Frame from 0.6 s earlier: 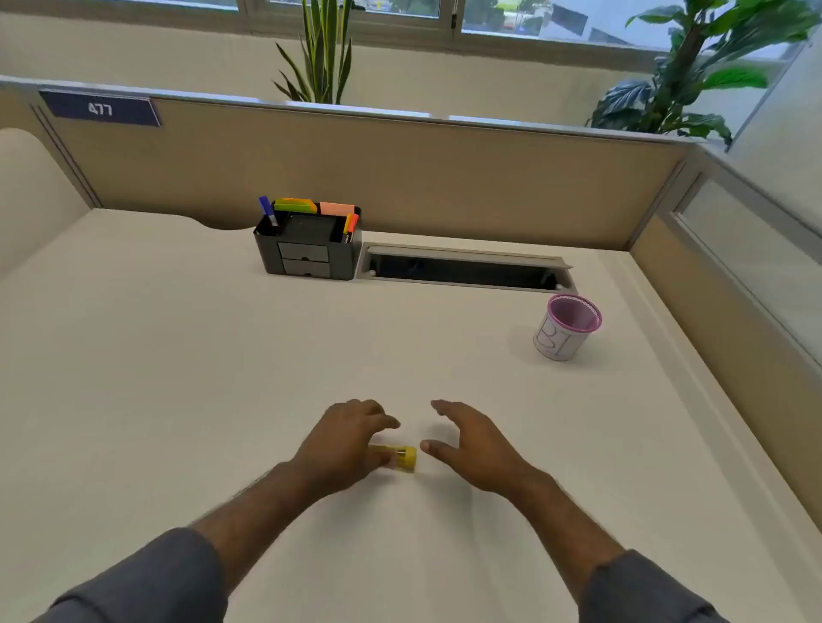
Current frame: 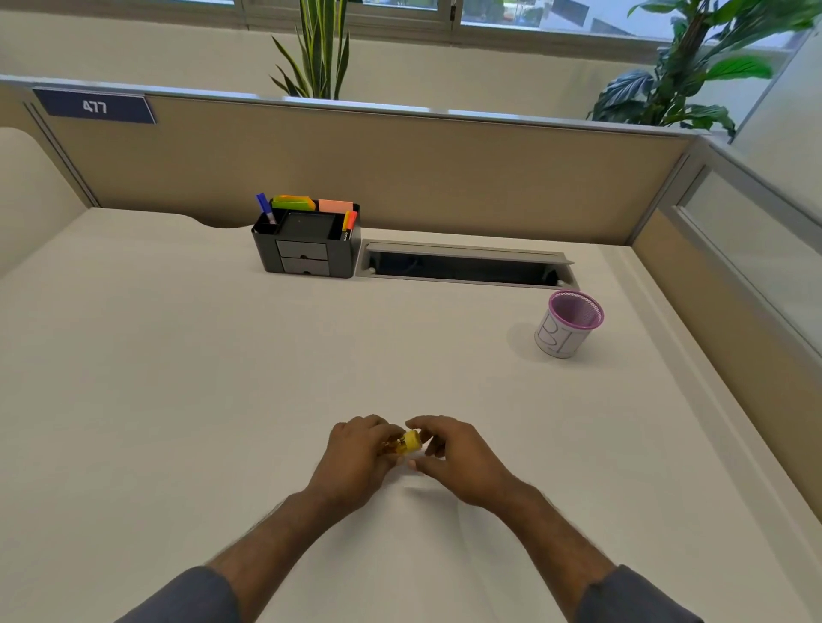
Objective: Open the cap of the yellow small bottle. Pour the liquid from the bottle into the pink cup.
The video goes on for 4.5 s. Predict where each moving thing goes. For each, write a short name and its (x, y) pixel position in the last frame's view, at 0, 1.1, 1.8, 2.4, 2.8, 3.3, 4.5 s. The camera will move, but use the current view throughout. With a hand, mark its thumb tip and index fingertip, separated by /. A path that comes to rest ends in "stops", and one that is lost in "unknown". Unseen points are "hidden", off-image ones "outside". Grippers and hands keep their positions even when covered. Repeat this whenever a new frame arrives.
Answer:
small clear yellow bottle: (398, 447) (410, 426) (393, 425) (401, 416) (435, 394) (536, 360) (602, 301)
yellow bottle cap: (412, 441) (425, 412) (447, 425) stops
left hand: (402, 447)/(406, 429) (405, 434)/(415, 420) (395, 437)/(394, 417) (406, 427)/(402, 407) (447, 408)/(437, 386) (404, 402)/(383, 364) (410, 412)/(389, 373)
right hand: (408, 461)/(405, 425) (421, 417)/(418, 404) (446, 434)/(441, 414) (453, 430)/(457, 387) (431, 413)/(429, 383) (528, 374)/(548, 355) (610, 305)/(607, 289)

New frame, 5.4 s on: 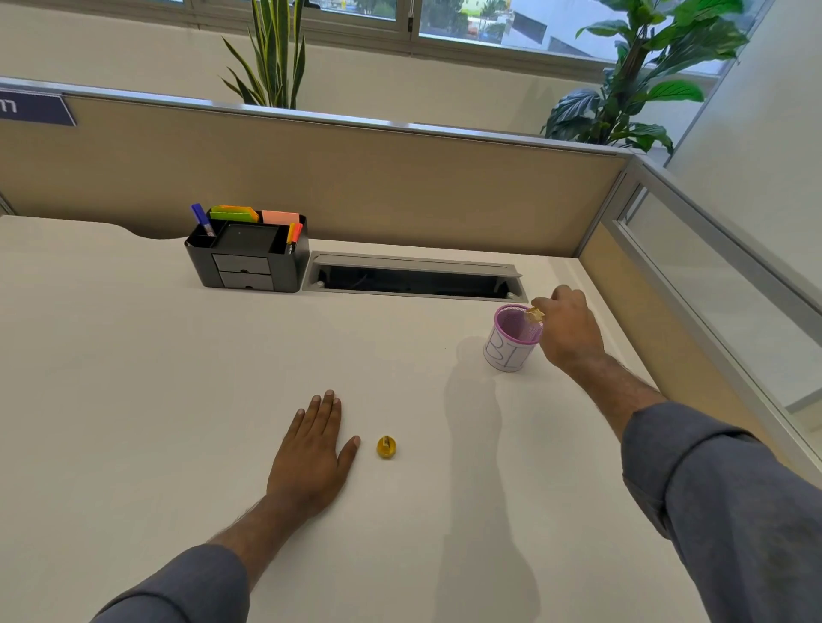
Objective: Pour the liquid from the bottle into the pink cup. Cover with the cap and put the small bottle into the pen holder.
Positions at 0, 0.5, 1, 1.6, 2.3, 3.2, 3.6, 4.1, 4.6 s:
small clear yellow bottle: (536, 315) (537, 310) (516, 322) (441, 319) (348, 322) (317, 325) (287, 307) (249, 251) (247, 244)
yellow bottle cap: (385, 447) (385, 447) (382, 434) (348, 326) (309, 327) (288, 325) (258, 304) (220, 243) (221, 239)
left hand: (352, 435)/(332, 394) (368, 436)/(347, 394) (392, 440)/(381, 427) (359, 336)/(353, 308) (314, 334)/(314, 319) (293, 339)/(293, 311) (265, 316)/(266, 290) (222, 252)/(224, 231) (222, 245)/(225, 230)
right hand: (538, 321)/(536, 310) (533, 319)/(533, 307) (518, 332)/(506, 317) (448, 330)/(441, 318) (363, 317)/(354, 307) (324, 302)/(322, 329) (294, 285)/(291, 310) (264, 250)/(264, 250) (258, 240)/(263, 240)

